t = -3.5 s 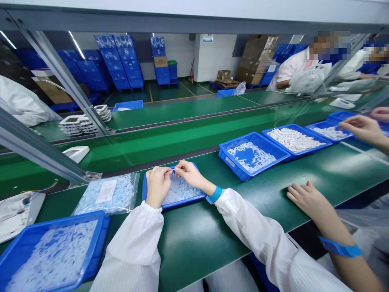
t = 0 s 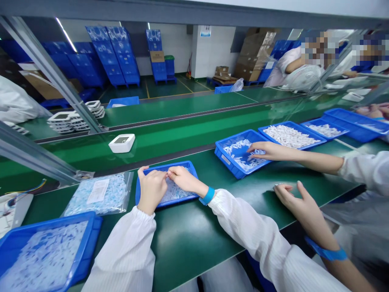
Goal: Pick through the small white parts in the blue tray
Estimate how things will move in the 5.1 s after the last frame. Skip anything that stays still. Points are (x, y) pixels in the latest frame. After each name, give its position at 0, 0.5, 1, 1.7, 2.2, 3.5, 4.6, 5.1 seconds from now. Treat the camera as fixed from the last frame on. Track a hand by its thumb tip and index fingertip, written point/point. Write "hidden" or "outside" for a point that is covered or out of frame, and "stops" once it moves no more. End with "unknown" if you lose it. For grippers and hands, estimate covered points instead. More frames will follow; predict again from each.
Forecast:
left hand: (164, 176)/(169, 178) (163, 172)/(168, 168) (161, 172)/(164, 176) (163, 176)/(167, 180) (166, 173)/(170, 176) (157, 180)/(165, 173) (158, 176)/(164, 171) (154, 178)/(162, 173)
right hand: (169, 173)/(172, 179) (167, 170)/(168, 175) (168, 169)/(170, 177) (169, 173)/(171, 181) (171, 165)/(174, 174) (182, 178)/(176, 173) (178, 173)/(177, 177) (178, 172)/(179, 175)

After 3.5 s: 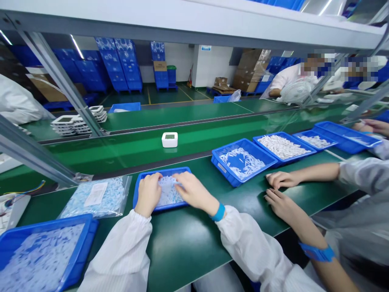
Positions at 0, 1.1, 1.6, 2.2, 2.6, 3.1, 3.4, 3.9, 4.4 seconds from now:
left hand: (155, 184)/(163, 177) (156, 180)/(162, 176) (152, 182)/(159, 177) (162, 177)/(165, 176) (163, 177)/(166, 178) (162, 179)/(166, 180) stops
right hand: (179, 183)/(173, 178) (175, 178)/(174, 181) (176, 176)/(176, 180) (167, 173)/(165, 174) (167, 175)/(168, 176) (168, 175)/(171, 179) (169, 176)/(171, 181) (173, 183)/(166, 185) (172, 183)/(166, 186)

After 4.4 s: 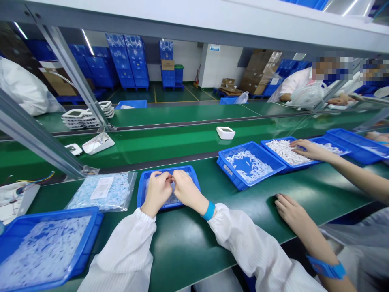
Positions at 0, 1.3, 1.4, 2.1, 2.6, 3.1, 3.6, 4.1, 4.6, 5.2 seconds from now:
left hand: (167, 179)/(172, 183) (170, 174)/(174, 174) (171, 174)/(174, 173) (167, 178)/(171, 183) (166, 181)/(171, 186) (167, 182)/(172, 187) (169, 183)/(173, 187) (170, 180)/(172, 186) (174, 179)/(173, 186) (170, 177)/(171, 182)
right hand: (178, 182)/(172, 184) (174, 172)/(178, 181) (176, 171)/(178, 181) (174, 175)/(175, 183) (174, 177)/(177, 185) (174, 178)/(177, 186) (173, 178)/(178, 185) (174, 173)/(177, 183) stops

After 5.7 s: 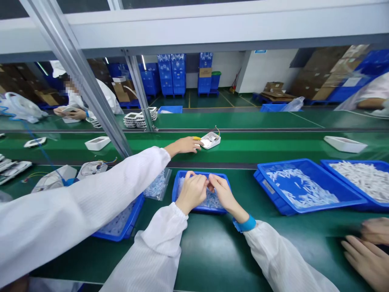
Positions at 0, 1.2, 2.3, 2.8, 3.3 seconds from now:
opened white device with display cover and wires: (204, 142) (204, 142) (204, 142) (268, 139) (256, 139)
right hand: (210, 175)/(209, 186) (208, 176)/(210, 189) (234, 162)/(233, 160) (337, 224)/(328, 229) (240, 150)/(243, 146)

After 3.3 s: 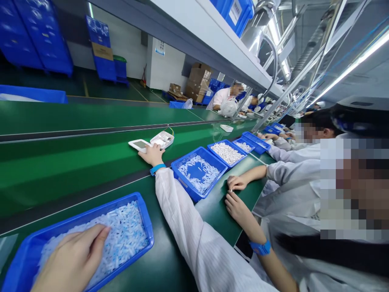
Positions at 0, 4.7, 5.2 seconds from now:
right hand: (148, 151)/(152, 146) (91, 220)/(96, 229) (190, 183)/(191, 176)

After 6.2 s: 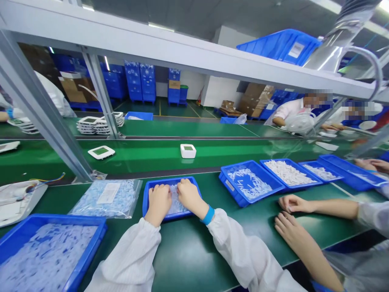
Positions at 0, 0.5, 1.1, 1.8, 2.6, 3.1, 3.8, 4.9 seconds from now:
white display panel with grey screen: (101, 152) (101, 152) (101, 152) (101, 152) (101, 152) (101, 152) (101, 152) (171, 146)
left hand: (169, 192)/(170, 192) (168, 186)/(170, 186) (172, 189)/(173, 188) (174, 188)/(175, 191) (172, 190)/(175, 190) (174, 189)/(177, 194) (169, 180)/(177, 177) (184, 149)/(185, 151)
right hand: (181, 190)/(179, 191) (181, 188)/(180, 187) (179, 185)/(178, 188) (179, 186)/(175, 184) (179, 185)/(173, 182) (188, 180)/(184, 176) (208, 185)/(205, 185) (202, 193)/(196, 192)

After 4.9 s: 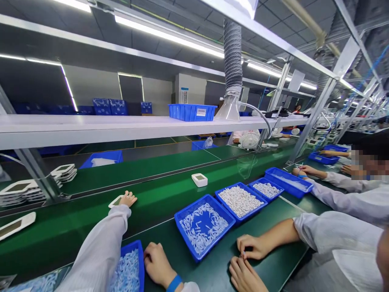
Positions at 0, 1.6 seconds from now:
right hand: (149, 259)/(141, 260) (139, 259)/(136, 266)

